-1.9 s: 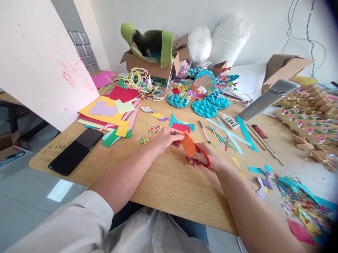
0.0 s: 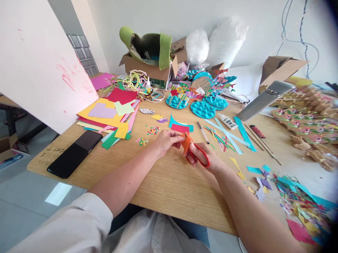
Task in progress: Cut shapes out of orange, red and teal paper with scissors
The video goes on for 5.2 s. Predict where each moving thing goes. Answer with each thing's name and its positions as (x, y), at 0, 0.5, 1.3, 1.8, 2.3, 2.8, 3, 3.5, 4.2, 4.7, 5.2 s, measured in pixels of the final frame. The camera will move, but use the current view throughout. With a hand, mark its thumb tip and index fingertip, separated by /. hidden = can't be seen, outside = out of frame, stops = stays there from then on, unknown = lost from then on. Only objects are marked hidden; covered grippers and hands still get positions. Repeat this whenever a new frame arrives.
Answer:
orange paper piece: (186, 144) (186, 144) (186, 143) (186, 142) (185, 143) (185, 143) (185, 143) (184, 144) (182, 146) stops

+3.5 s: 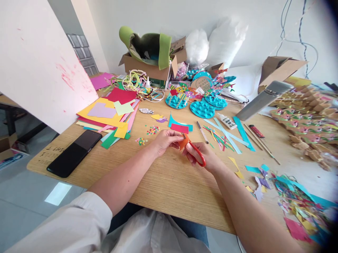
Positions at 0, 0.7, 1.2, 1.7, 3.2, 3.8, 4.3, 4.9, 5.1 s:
orange paper piece: (183, 143) (181, 145) (180, 145) (180, 147) (177, 149) (175, 148) (174, 148) stops
right hand: (183, 144)/(185, 157) (183, 145)/(185, 157) (183, 145)/(189, 158) (182, 145)/(190, 158) (181, 145)/(191, 158) (181, 146)/(191, 159) (180, 147)/(187, 157) (180, 147)/(189, 159) (180, 147)/(191, 159)

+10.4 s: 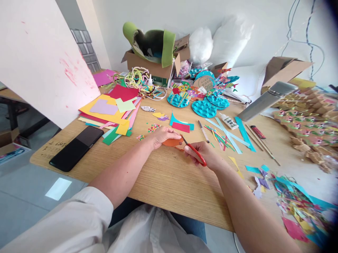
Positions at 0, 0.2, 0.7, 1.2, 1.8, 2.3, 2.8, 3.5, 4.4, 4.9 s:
orange paper piece: (172, 142) (176, 133) (177, 129) (175, 129) (175, 130) (175, 130) (176, 127) (176, 127) (178, 126) (179, 125)
left hand: (184, 138)/(181, 139) (177, 122)/(182, 132) (189, 133)/(185, 136) (186, 135)/(183, 135) (186, 136)/(183, 136) (186, 136)/(183, 136) (185, 135)/(183, 134) stops
right hand: (180, 149)/(188, 158) (185, 141)/(187, 153) (183, 139)/(186, 153) (181, 141)/(183, 153) (180, 141)/(184, 153) (181, 141)/(184, 152) (180, 141)/(184, 154) stops

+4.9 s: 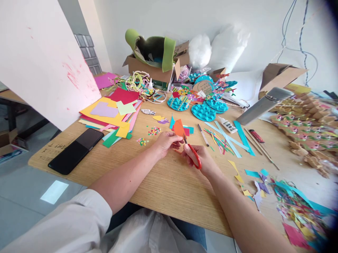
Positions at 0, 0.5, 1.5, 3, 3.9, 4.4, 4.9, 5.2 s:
left hand: (183, 138)/(182, 140) (184, 139)/(182, 141) (183, 138)/(181, 140) (183, 139)/(182, 140) (183, 139)/(182, 140) (184, 138)/(181, 140) (179, 132)/(175, 132) (179, 134)/(175, 132)

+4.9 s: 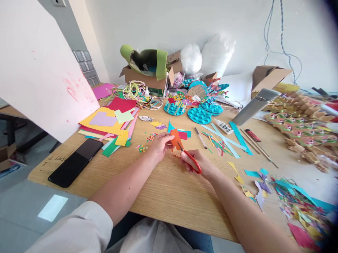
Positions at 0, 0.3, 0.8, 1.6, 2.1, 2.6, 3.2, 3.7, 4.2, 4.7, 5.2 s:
orange paper piece: (176, 139) (177, 139) (179, 145) (177, 148) stops
left hand: (176, 137)/(173, 137) (176, 139)/(173, 137) (183, 146)/(179, 141) (182, 145)/(179, 144) (182, 145)/(180, 145) (182, 145)/(180, 144) (182, 145)/(180, 144) (182, 145)/(180, 144) stops
right hand: (176, 155)/(182, 166) (181, 150)/(182, 163) (186, 146)/(183, 162) (185, 150)/(183, 165) (185, 151)/(185, 165) (185, 152)/(184, 165) (184, 152)/(184, 165) (183, 152)/(184, 164) stops

